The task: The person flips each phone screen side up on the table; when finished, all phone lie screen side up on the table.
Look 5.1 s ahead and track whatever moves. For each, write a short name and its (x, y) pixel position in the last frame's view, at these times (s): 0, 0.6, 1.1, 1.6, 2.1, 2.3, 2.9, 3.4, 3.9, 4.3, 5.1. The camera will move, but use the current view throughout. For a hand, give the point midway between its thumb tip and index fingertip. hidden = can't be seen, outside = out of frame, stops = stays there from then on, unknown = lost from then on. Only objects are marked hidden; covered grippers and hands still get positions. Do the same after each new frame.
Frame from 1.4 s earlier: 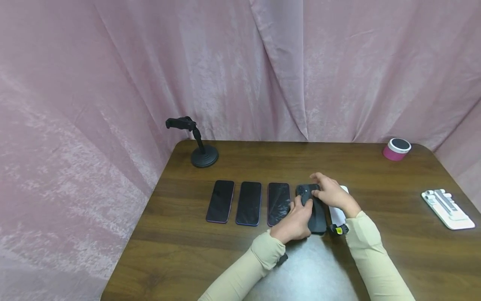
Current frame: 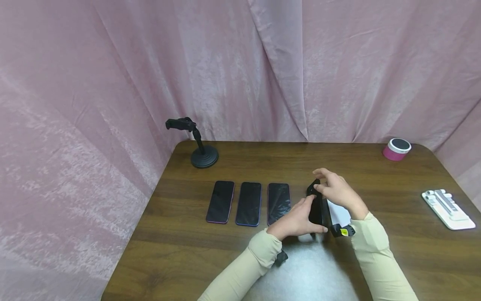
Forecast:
left hand: (318, 211) (311, 208) (311, 211) (307, 213) (302, 211) (301, 212) (300, 206) (302, 206) (305, 210) (306, 210) (312, 199)
right hand: (310, 179) (308, 182) (305, 186) (303, 188) (302, 191) (302, 192) (306, 193) (307, 192) (306, 193) (306, 192) (313, 177)

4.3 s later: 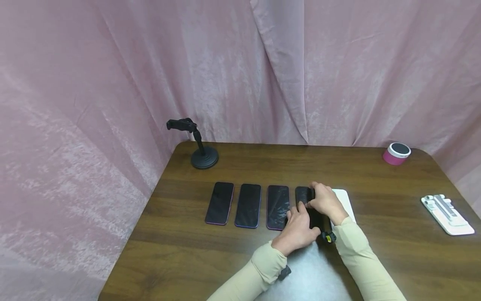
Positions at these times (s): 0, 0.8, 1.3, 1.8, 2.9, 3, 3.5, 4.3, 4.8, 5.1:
left hand: (305, 213) (312, 202) (327, 207) (336, 212) (338, 218) (338, 217) (338, 220) (336, 224) (339, 223) (340, 222)
right hand: (306, 195) (313, 180) (329, 179) (335, 185) (337, 194) (337, 193) (337, 192) (337, 193) (343, 189) (344, 188)

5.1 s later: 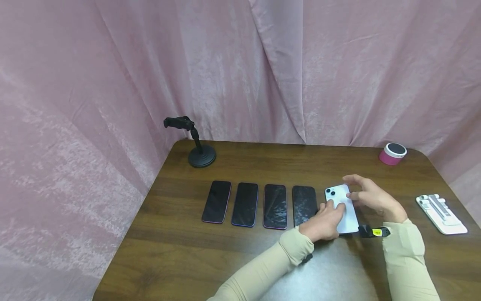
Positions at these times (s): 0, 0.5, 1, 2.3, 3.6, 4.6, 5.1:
pale blue smartphone: (342, 209) (341, 208) (336, 207) (333, 207) (337, 209) stops
left hand: (337, 221) (341, 217) (338, 208) (333, 211) (330, 212) (336, 213) (338, 218)
right hand: (341, 187) (340, 186) (335, 186) (328, 196) (336, 202) stops

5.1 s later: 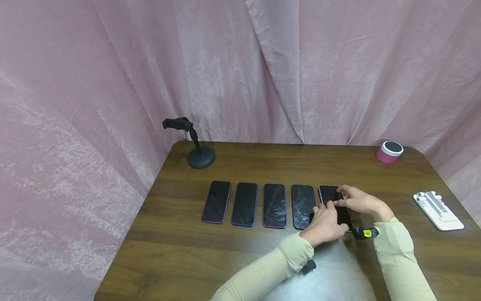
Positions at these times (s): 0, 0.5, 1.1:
left hand: (336, 216) (336, 214) (331, 206)
right hand: (333, 197) (334, 198) (339, 185)

